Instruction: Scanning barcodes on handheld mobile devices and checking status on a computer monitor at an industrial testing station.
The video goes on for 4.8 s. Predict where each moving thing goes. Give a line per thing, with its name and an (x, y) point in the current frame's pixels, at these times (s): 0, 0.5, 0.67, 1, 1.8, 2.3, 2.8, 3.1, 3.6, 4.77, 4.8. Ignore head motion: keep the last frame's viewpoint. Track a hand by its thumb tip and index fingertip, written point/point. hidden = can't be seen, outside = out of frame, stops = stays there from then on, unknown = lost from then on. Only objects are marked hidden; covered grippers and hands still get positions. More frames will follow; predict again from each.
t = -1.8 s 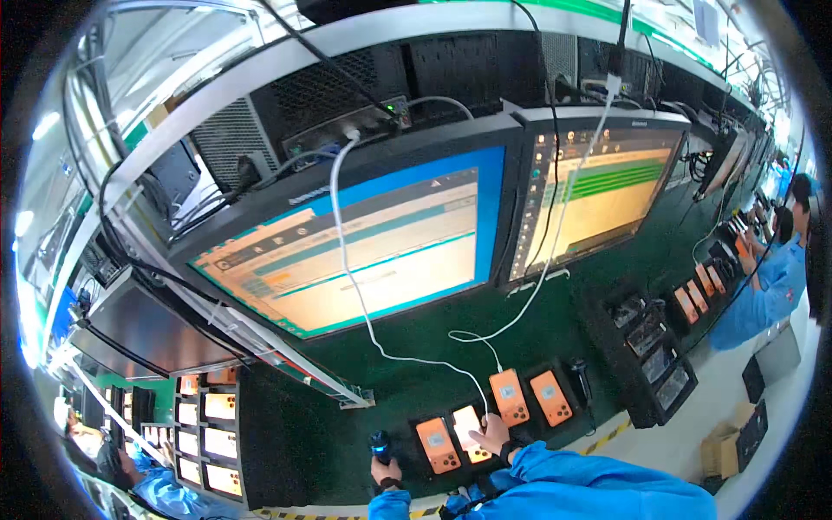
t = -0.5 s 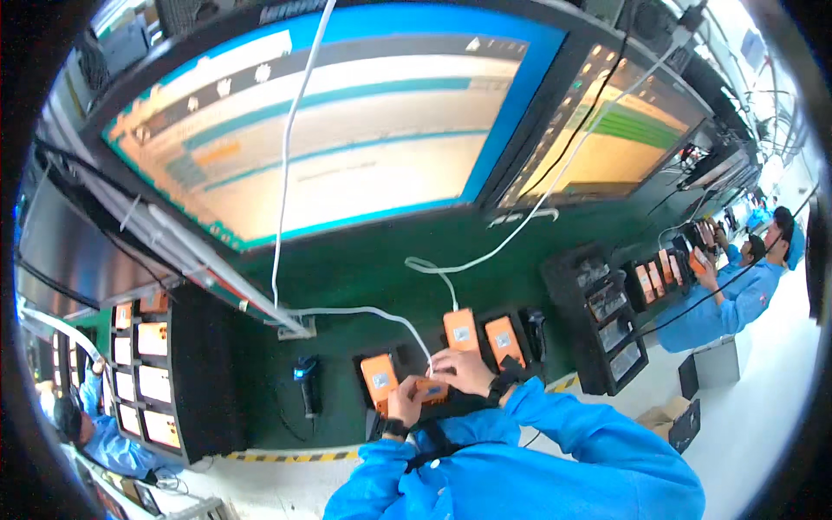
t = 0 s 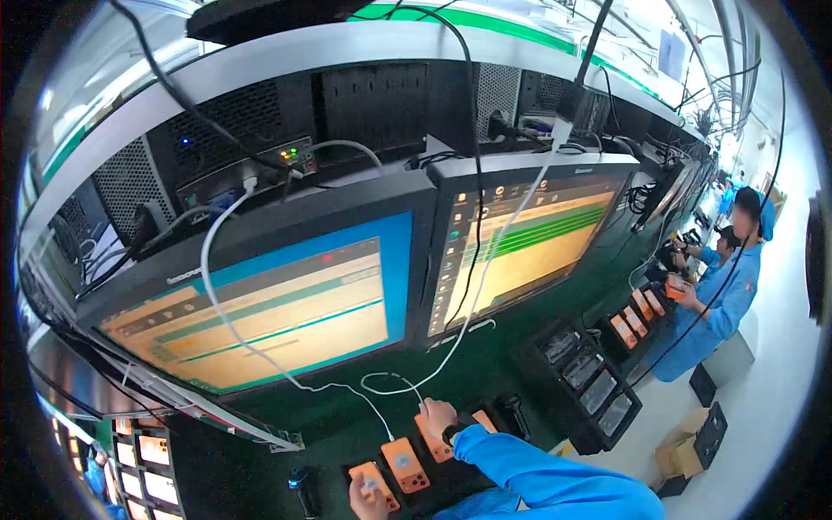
orange smartphone: (434, 438) (418, 401) stops
black barcode scanner: (515, 415) (515, 415) (515, 415) (515, 415) (515, 415) (515, 414) (512, 446) (520, 424) stops
white USB cable: (465, 325) (511, 334) (541, 320) (551, 324) (515, 341) (537, 300) (499, 343) (494, 315) (500, 328) stops
black foam tray of orange phones: (422, 461) (430, 464) (430, 463) (410, 420) (396, 397) (400, 407) stops
left hand: (377, 486)/(362, 475) (382, 514)/(356, 511) (372, 509)/(351, 513) (342, 465)/(330, 459) (387, 459)/(365, 440) (404, 480)/(392, 468) (470, 461)/(464, 455) (486, 451)/(469, 440) (479, 450)/(473, 443) outside/(381, 512) outside/(376, 510)
right hand: (418, 407)/(427, 408) (500, 417)/(508, 411) (511, 440)/(523, 438) (495, 405)/(507, 406) (454, 418)/(462, 408) (510, 419)/(516, 406) (506, 456)/(511, 442) (513, 433)/(523, 422) (506, 417)/(501, 417) (483, 487)/(482, 483) (485, 497)/(484, 495)

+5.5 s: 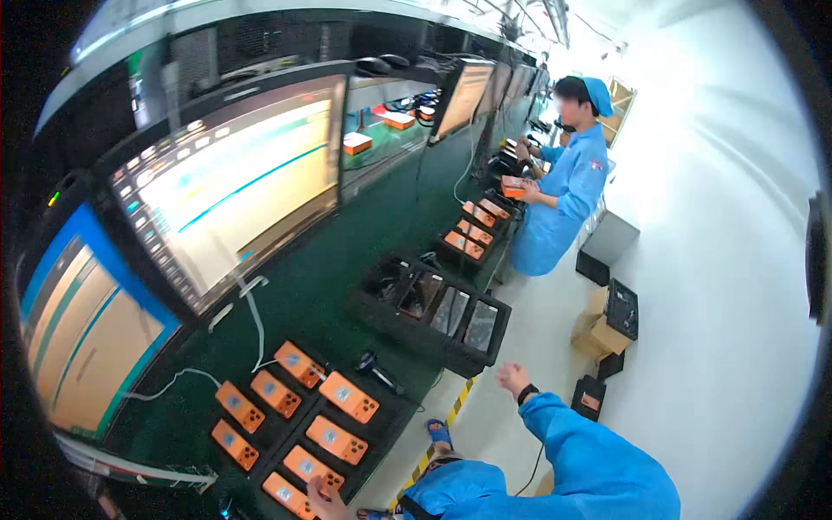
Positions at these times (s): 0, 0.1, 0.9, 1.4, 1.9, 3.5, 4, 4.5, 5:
left hand: (323, 485)/(313, 478) (352, 477)/(344, 468) (412, 432)/(408, 430) (391, 462)/(389, 460) (375, 466)/(374, 464) (315, 509)/(301, 504) (312, 505)/(299, 502) (272, 444)/(264, 442) (267, 429)/(257, 421)
right hand: (505, 363)/(504, 364) (499, 344)/(495, 347) (497, 334)/(485, 329) (490, 348)/(479, 359) (465, 421)/(466, 424) (408, 478)/(413, 475) (403, 514)/(407, 514) (354, 476)/(343, 471) (292, 412)/(288, 402)

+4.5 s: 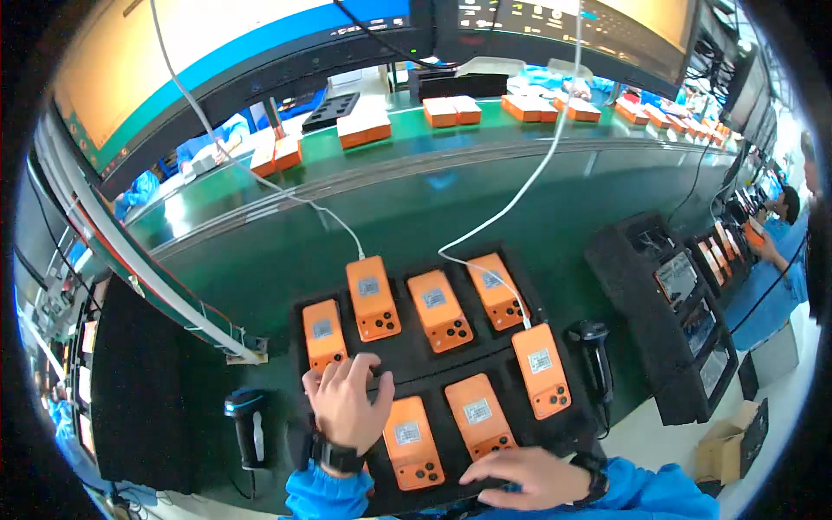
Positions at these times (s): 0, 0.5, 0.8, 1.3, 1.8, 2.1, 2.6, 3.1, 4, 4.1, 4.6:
left hand: (383, 379)/(374, 367) (386, 351)/(379, 334) (394, 351)/(382, 335) (395, 351)/(386, 337) (396, 350)/(388, 337) (392, 355)/(384, 341) (395, 348)/(388, 336) (391, 355)/(381, 339) (348, 384)/(351, 377) (366, 360)/(368, 356) (392, 355)/(391, 350)
right hand: (481, 499)/(467, 479) (449, 350)/(451, 333) (421, 346)/(423, 331) (424, 353)/(427, 340) (431, 350)/(431, 340) (427, 351)/(427, 341) (430, 348)/(431, 336) (433, 352)/(434, 343) (422, 355)/(423, 346) stops

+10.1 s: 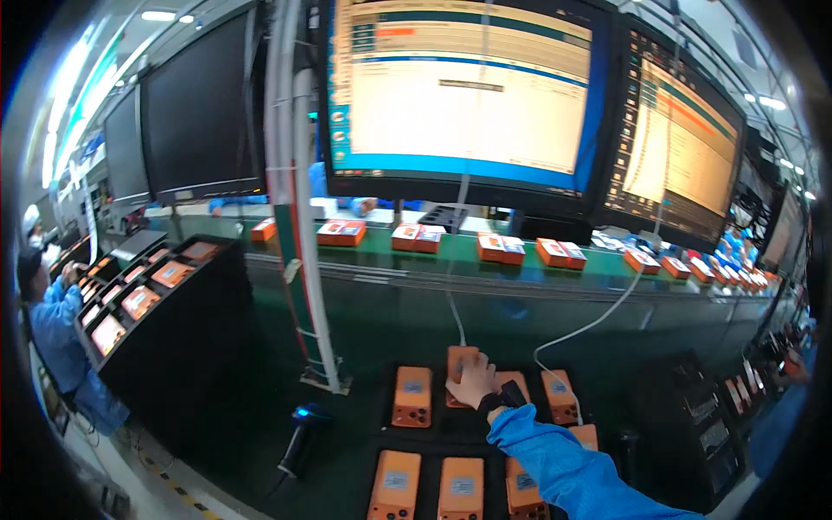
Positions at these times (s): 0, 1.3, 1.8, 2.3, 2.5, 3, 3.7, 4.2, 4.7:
orange smartphone: (462, 374) (508, 431) (482, 440) (490, 437) (494, 438) (508, 424) (493, 443) (443, 381) (470, 379)
white USB cable: (464, 182) (616, 272) (499, 260) (431, 247) (406, 228) (413, 210) (422, 227) (445, 184) (445, 184)
left hand: outside (478, 444)/(493, 437) (460, 453)/(461, 439) (471, 447)/(469, 436) (470, 449)/(468, 440) (475, 446)/(471, 435) (466, 447)/(462, 442) (434, 376)/(434, 376) (475, 424)/(473, 417)
right hand: (451, 382)/(469, 358) (545, 381)/(528, 398) (532, 393)/(519, 395) (520, 396)/(512, 400) (521, 401)/(513, 403) (529, 397)/(522, 405) (511, 410)/(504, 416) (500, 405)/(497, 400) (502, 409)/(502, 408)

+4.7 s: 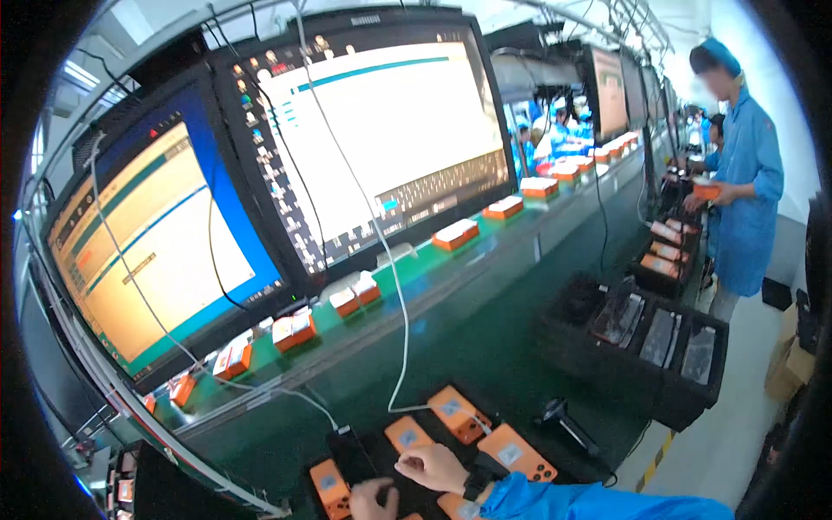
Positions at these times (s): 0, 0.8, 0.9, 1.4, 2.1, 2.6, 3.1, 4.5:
orange smartphone: (352, 459) (353, 459) (350, 459) (349, 447) (301, 491) (310, 495) (346, 491) (347, 475)
orange smartphone: (517, 455) (506, 463) (506, 465) (439, 462) (350, 473) (312, 416) stops
white USB cable: (390, 260) (390, 260) (390, 260) (425, 323) (347, 395) (374, 344) (460, 398) (421, 285)
black foam tray of orange phones: (393, 452) (393, 452) (393, 452) (393, 452) (381, 465) (354, 408) (365, 379) (365, 379)
left hand: (391, 488)/(386, 482) (413, 497)/(406, 489) (411, 497)/(405, 489) (362, 457)/(336, 462) (299, 506)/(298, 503) (306, 508)/(305, 506) (335, 500)/(335, 498) (341, 493)/(339, 488)
right hand: (397, 467)/(402, 463) (483, 432)/(497, 421) (480, 424)/(491, 420) (441, 382)/(447, 391) (376, 439)/(385, 438) (389, 422)/(397, 412) (483, 420)/(481, 406) (504, 518)/(490, 511)

